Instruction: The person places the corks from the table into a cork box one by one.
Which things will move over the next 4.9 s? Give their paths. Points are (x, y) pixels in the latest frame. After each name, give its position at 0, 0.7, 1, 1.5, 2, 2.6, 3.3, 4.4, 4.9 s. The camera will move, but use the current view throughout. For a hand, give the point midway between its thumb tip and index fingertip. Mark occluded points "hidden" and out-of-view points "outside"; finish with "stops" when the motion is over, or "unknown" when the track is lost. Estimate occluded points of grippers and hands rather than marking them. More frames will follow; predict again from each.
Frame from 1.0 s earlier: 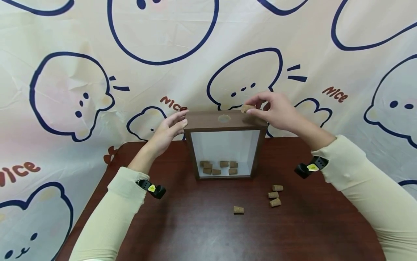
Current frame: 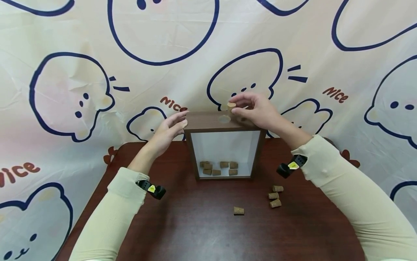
small brown cork: (278, 188) (278, 188) (278, 188) (278, 188) (278, 188) (278, 188) (278, 188) (295, 171) (305, 153)
right hand: (226, 107) (224, 112) (239, 126) (283, 158) (307, 178) (287, 185) (274, 186) (292, 170) (300, 152)

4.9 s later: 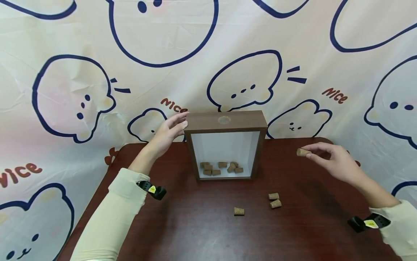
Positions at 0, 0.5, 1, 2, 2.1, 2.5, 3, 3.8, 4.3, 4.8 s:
small brown cork: (303, 153) (303, 131) (289, 119) (248, 109) (246, 109) (238, 110) (225, 110) hidden hidden hidden
right hand: (299, 153) (300, 132) (285, 119) (242, 108) (242, 109) (233, 110) (222, 110) (243, 117) (288, 139) (291, 171)

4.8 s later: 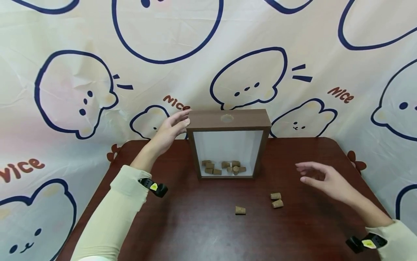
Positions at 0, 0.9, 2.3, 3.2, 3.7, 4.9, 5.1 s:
small brown cork: (276, 196) (276, 196) (278, 197) (292, 180) (303, 160) (290, 113) (278, 109)
right hand: (295, 171) (284, 193) (273, 194) (289, 179) (300, 159) (287, 112) (276, 107)

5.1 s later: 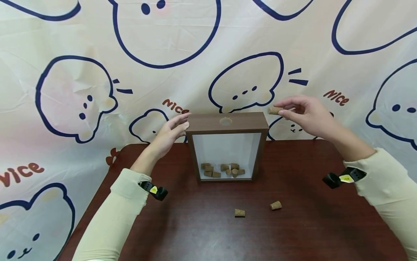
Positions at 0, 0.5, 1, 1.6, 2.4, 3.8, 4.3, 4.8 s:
small brown cork: (275, 111) (251, 108) (246, 109) (232, 112) hidden hidden hidden hidden
right hand: (273, 110) (246, 105) (240, 108) (227, 112) (227, 113) (287, 190) (281, 200) (269, 206)

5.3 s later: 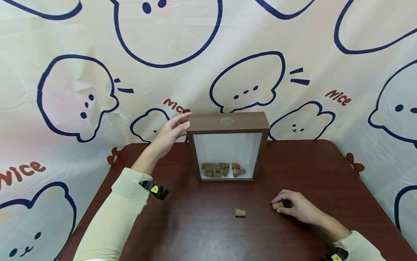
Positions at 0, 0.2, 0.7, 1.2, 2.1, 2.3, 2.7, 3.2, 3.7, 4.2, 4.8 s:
small brown cork: (278, 205) (281, 202) (293, 182) (304, 148) (277, 108) (270, 108) (252, 109) (242, 108) (234, 110) (230, 112) hidden
right hand: (269, 207) (272, 203) (285, 183) (295, 150) (268, 109) (262, 109) (244, 110) (233, 108) (228, 110) (224, 111) (223, 112)

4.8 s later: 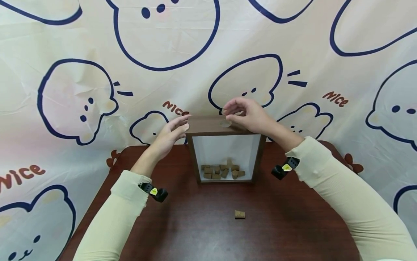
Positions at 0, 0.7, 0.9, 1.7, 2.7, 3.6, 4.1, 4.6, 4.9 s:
small brown cork: (240, 215) (240, 215) (240, 215) (240, 215) (240, 215) (243, 209) (270, 195) (276, 176) (269, 157)
right hand: (221, 114) (264, 147) (273, 165) (266, 205) (237, 212) (238, 209) (264, 194) (271, 175) (264, 157)

